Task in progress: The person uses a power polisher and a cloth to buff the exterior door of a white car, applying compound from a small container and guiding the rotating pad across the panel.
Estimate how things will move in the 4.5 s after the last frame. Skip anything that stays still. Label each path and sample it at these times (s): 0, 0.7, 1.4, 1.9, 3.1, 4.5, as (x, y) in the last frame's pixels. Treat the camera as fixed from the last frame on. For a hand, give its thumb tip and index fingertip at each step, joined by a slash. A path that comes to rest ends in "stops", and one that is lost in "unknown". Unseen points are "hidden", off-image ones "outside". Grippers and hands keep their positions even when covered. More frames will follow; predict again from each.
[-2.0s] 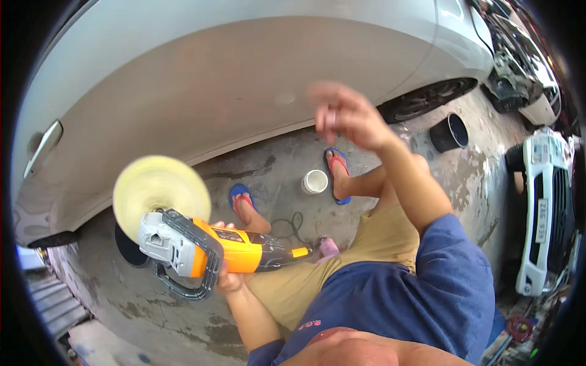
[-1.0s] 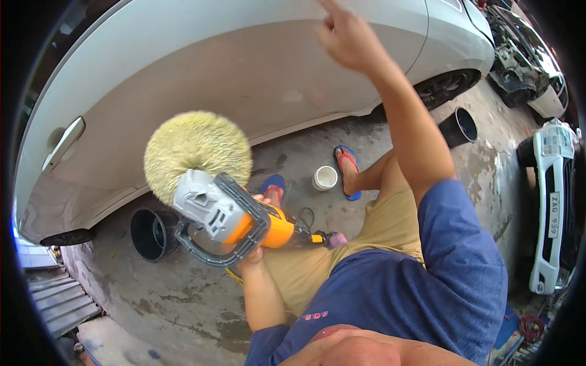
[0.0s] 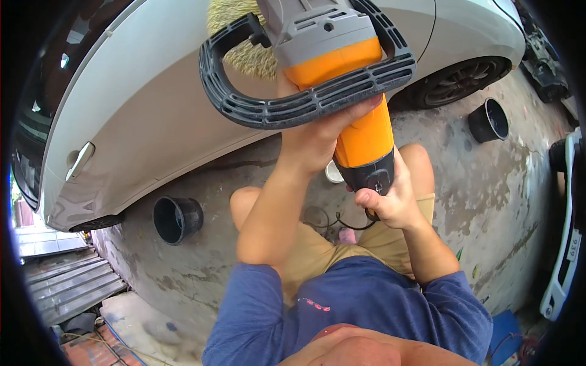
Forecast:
orange and grey power polisher with yellow wool pad: (335, 69) (326, 74) (332, 87) (323, 66) (390, 23) (421, 26)
left hand: (378, 104)/(355, 70) (363, 105)/(360, 83) (371, 114)/(366, 92) (375, 99)/(365, 79) (440, 55)/(430, 45) (460, 62)/(451, 54)
right hand: (361, 202)/(365, 139) (363, 205)/(367, 136) (368, 208)/(372, 144) (371, 197)/(369, 132) (426, 166)/(416, 111) (436, 163)/(429, 121)

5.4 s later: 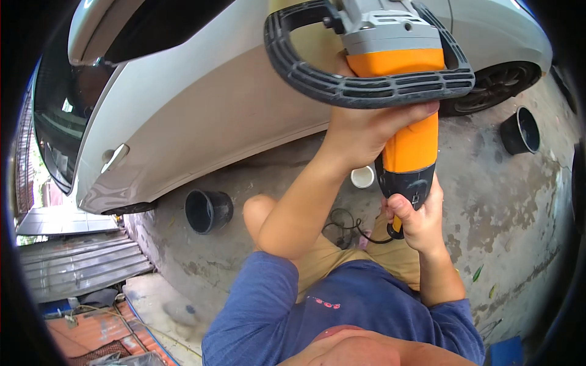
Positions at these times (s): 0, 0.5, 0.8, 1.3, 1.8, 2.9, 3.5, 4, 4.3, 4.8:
orange and grey power polisher with yellow wool pad: (396, 68) (215, 171) (322, 135) (418, 106) (201, 155) (486, 30) (483, 38) (441, 30) (475, 17) (459, 24)
left hand: (421, 117)/(418, 96) (231, 192)/(232, 142) (350, 169)/(345, 136) (435, 150)/(423, 117) (211, 165)/(219, 132) (513, 63)/(498, 45) (523, 68)/(508, 52) (487, 49)/(468, 36) (514, 55)/(496, 35) (500, 59)/(482, 40)
right hand: (390, 200)/(398, 157) (279, 234)/(294, 174) (339, 221)/(360, 170) (387, 197)/(391, 178) (277, 225)/(290, 162) (500, 158)/(488, 126) (514, 170)/(498, 144) (488, 167)/(479, 125) (504, 163)/(494, 136) (485, 165)/(476, 133)

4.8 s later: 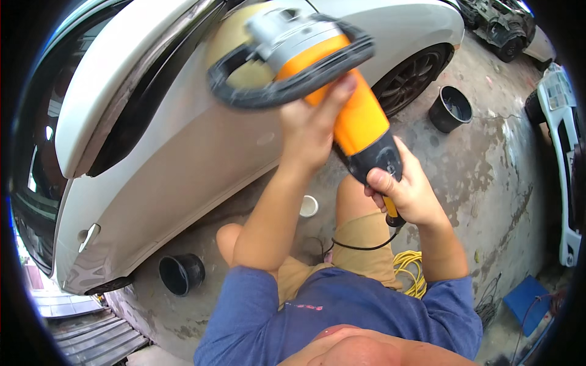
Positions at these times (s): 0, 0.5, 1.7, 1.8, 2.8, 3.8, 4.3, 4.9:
orange and grey power polisher with yellow wool pad: (319, 64) (300, 118) (270, 159) (305, 123) (174, 208) (153, 229) (257, 153) (290, 150)
left hand: (353, 81)/(341, 68) (327, 132)/(321, 115) (297, 175)/(280, 141) (325, 150)/(316, 123) (186, 218)/(183, 182) (161, 238)/(158, 204) (283, 168)/(276, 142) (311, 179)/(288, 152)
right hand: (370, 172)/(370, 143) (350, 209)/(355, 164) (310, 223)/(321, 177) (323, 213)/(335, 172) (248, 258)/(251, 201) (217, 267)/(217, 217) (301, 224)/(312, 177) (296, 228)/(300, 207)

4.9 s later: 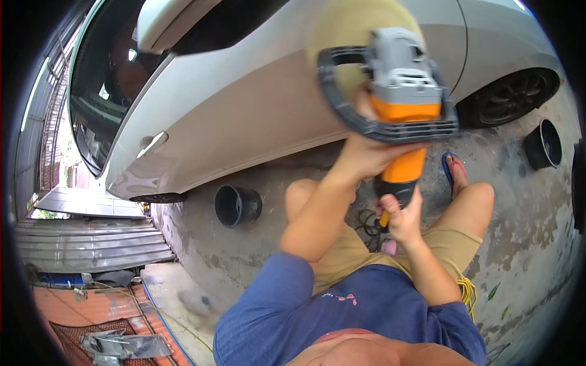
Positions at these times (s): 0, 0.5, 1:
orange and grey power polisher with yellow wool pad: (406, 112) (216, 152) (427, 70)
left hand: (421, 148)/(404, 112) (217, 166)/(227, 136) (446, 109)/(439, 91)
right hand: (385, 196)/(393, 177) (272, 207)/(291, 157) (434, 178)/(446, 147)

